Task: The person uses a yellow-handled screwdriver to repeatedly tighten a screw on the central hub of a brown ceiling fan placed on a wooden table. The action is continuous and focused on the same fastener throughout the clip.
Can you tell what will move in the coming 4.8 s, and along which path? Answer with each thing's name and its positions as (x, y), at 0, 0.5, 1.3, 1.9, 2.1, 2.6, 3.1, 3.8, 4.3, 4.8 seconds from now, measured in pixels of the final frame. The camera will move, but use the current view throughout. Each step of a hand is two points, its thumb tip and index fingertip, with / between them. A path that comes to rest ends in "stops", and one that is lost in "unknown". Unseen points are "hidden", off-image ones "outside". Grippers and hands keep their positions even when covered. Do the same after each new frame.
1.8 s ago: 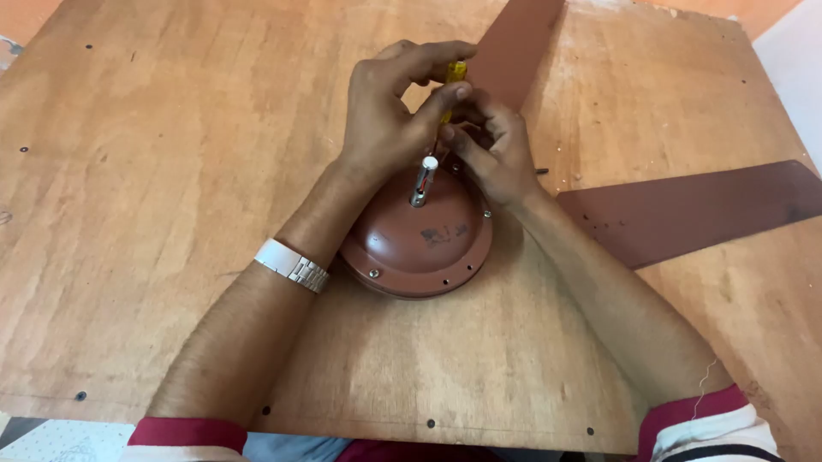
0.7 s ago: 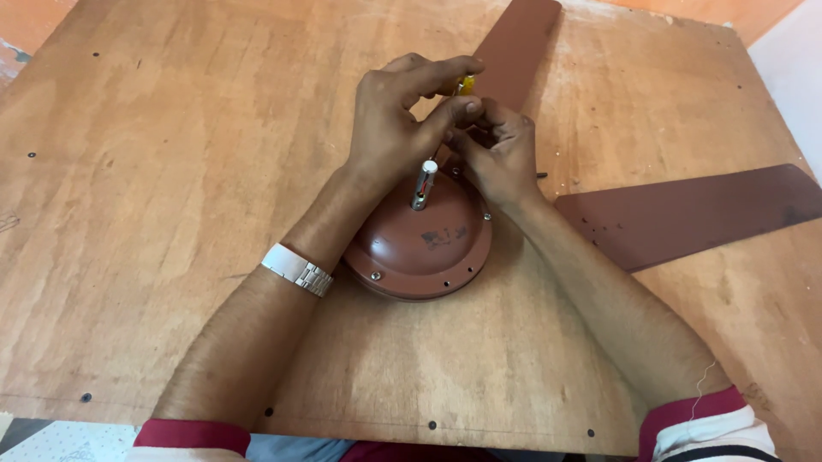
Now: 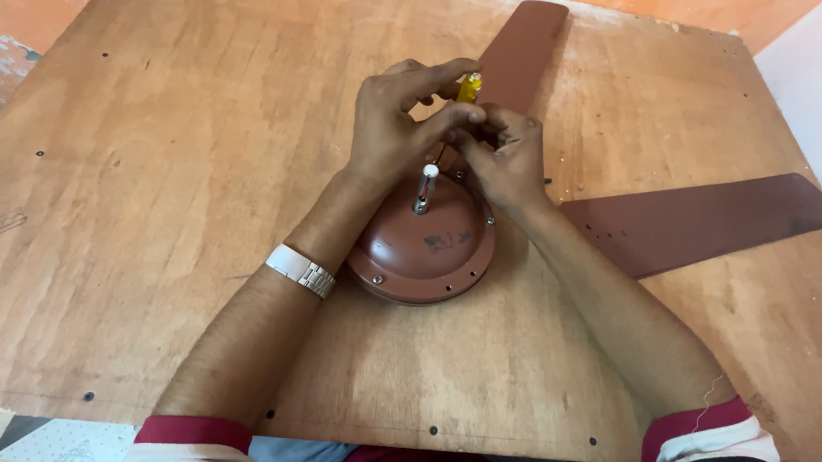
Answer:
left hand: (481, 112)/(477, 65) (467, 92)/(489, 66) (467, 90)/(473, 62) (471, 94)/(460, 70) (466, 86)/(474, 56) (468, 94)/(479, 57) (483, 109)/(480, 62) (473, 96)/(482, 63) (474, 90)/(462, 73) (470, 92)/(494, 59)
right hand: (453, 129)/(447, 112) (455, 130)/(439, 125) (458, 126)/(446, 118) (454, 125)/(451, 122) (455, 122)/(444, 118) (455, 132)/(453, 111) (445, 139)/(444, 143) (447, 144)/(444, 142) (445, 138)/(446, 120) (446, 138)/(438, 128)

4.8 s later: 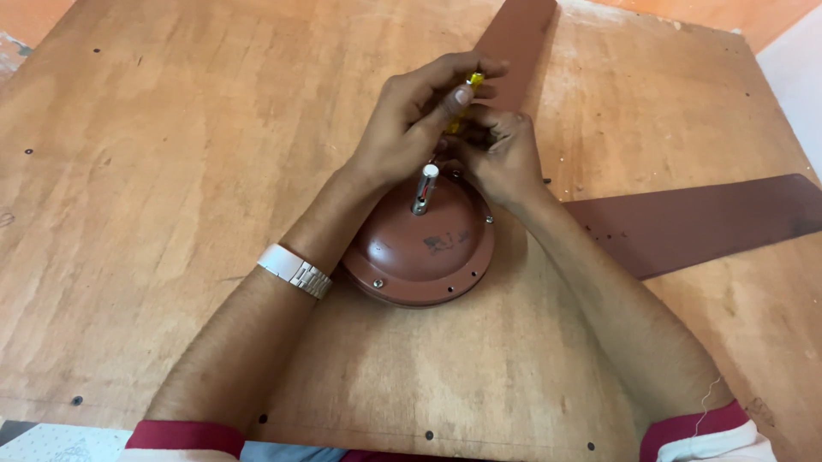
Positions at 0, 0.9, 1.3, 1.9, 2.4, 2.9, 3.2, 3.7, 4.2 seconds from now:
yellow-handled screwdriver: (456, 121) (458, 126) (459, 126) (455, 148) (456, 149) (458, 138) (459, 132) (460, 123) (458, 120)
left hand: (470, 92)/(494, 59) (477, 97)/(489, 69) (478, 97)/(487, 69) (522, 9)/(490, 119) (589, 60)/(498, 105) (561, 44)/(492, 105) (530, 13)/(501, 85) (527, 40)/(521, 62) (476, 96)/(493, 46)
right hand: (445, 138)/(437, 127) (450, 142)/(440, 130) (451, 142)/(443, 133) (435, 166)/(446, 137) (448, 159)/(448, 156) (454, 161)/(455, 158) (449, 156)/(456, 146) (459, 146)/(450, 137) (452, 151)/(443, 138)

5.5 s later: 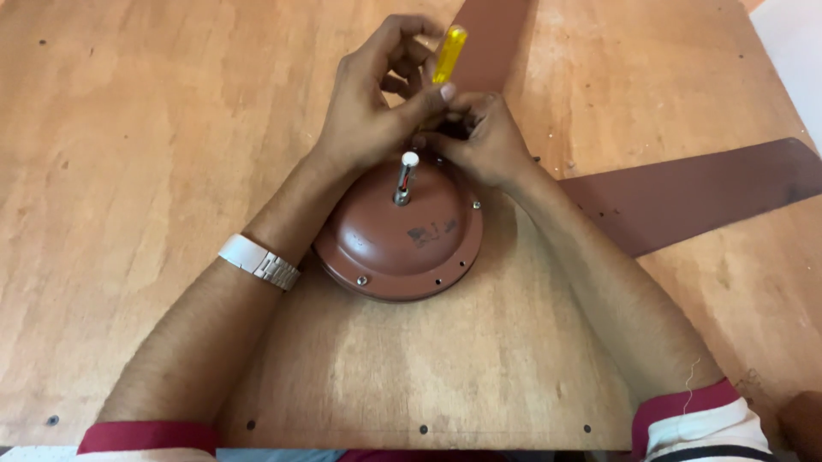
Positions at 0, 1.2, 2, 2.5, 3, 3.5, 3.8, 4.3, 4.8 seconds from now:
left hand: (444, 88)/(434, 35) (431, 95)/(428, 67) (434, 97)/(426, 71) (435, 97)/(422, 73) (427, 80)/(442, 31) (439, 99)/(432, 52) (425, 82)/(433, 28) (436, 98)/(434, 55) (438, 101)/(432, 51)
right hand: (420, 139)/(416, 126) (420, 140)/(418, 127) (427, 136)/(421, 126) (423, 139)/(418, 123) (422, 141)/(414, 131) (425, 135)/(418, 115) (426, 134)/(421, 92) (426, 136)/(423, 80) (422, 137)/(426, 72)

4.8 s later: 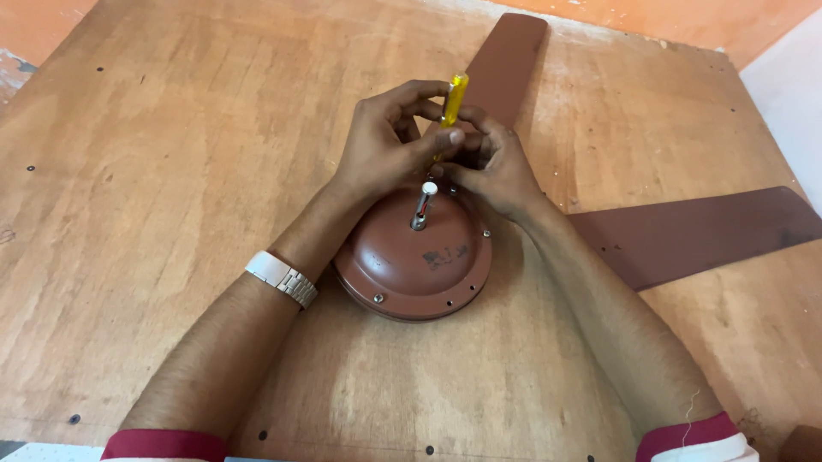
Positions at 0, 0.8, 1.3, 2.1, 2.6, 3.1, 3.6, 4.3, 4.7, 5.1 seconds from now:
yellow-handled screwdriver: (447, 124) (447, 131) (446, 131) (438, 127) (449, 126) (456, 126) (454, 121) (457, 129) (468, 114) (459, 124)
left hand: (453, 137)/(449, 93) (451, 146)/(453, 90) (451, 147)/(452, 81) (455, 136)/(453, 112) (433, 130)/(454, 69) (458, 140)/(458, 78) (455, 135)/(454, 64) (417, 124)/(426, 26) (459, 102)/(473, 74) (414, 120)/(419, 97)
right hand: (437, 168)/(442, 110) (437, 173)/(443, 104) (436, 170)/(443, 102) (433, 169)/(444, 113) (448, 166)/(443, 111) (443, 164)/(443, 113) (443, 160)/(450, 105) (440, 162)/(444, 107) (443, 153)/(439, 140) (439, 156)/(436, 143)

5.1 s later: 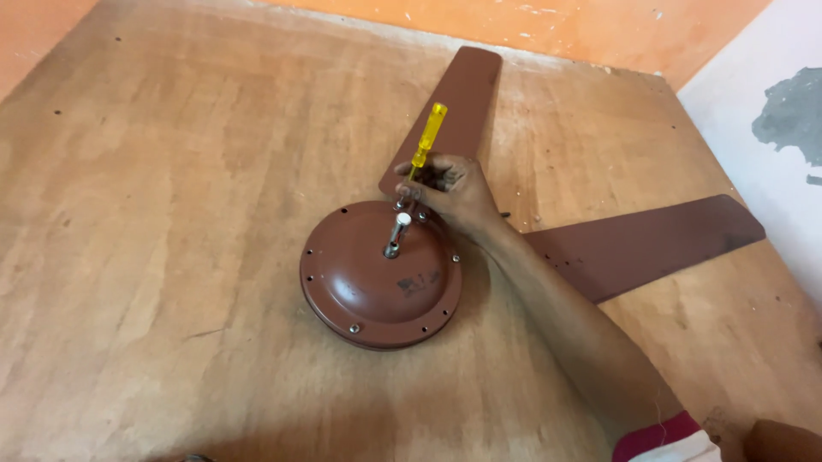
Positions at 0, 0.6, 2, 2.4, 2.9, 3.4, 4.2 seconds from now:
left hand: (375, 155)/(379, 133) (318, 166)/(317, 145) (419, 116)/(415, 64) (441, 161)/(431, 130) (415, 142)/(419, 94) (430, 158)/(426, 125) (434, 157)/(424, 107)

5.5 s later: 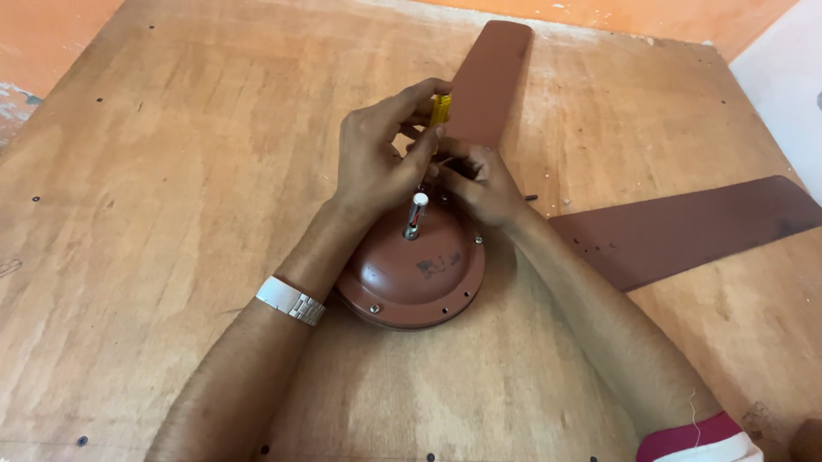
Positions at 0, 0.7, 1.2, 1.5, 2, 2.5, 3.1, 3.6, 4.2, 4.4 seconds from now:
left hand: (438, 125)/(447, 81) (437, 129)/(449, 85) (437, 128)/(449, 85) (445, 144)/(441, 95) (441, 140)/(445, 81) (439, 138)/(444, 85) (441, 136)/(446, 90) (438, 134)/(446, 85) stops
right hand: (434, 170)/(420, 156) (430, 165)/(422, 171) (429, 169)/(422, 170) (430, 168)/(420, 161) (429, 169)/(418, 163) (429, 167)/(418, 164) (441, 152)/(419, 138) (438, 151)/(421, 148) (434, 153)/(426, 150) (427, 160)/(421, 149)

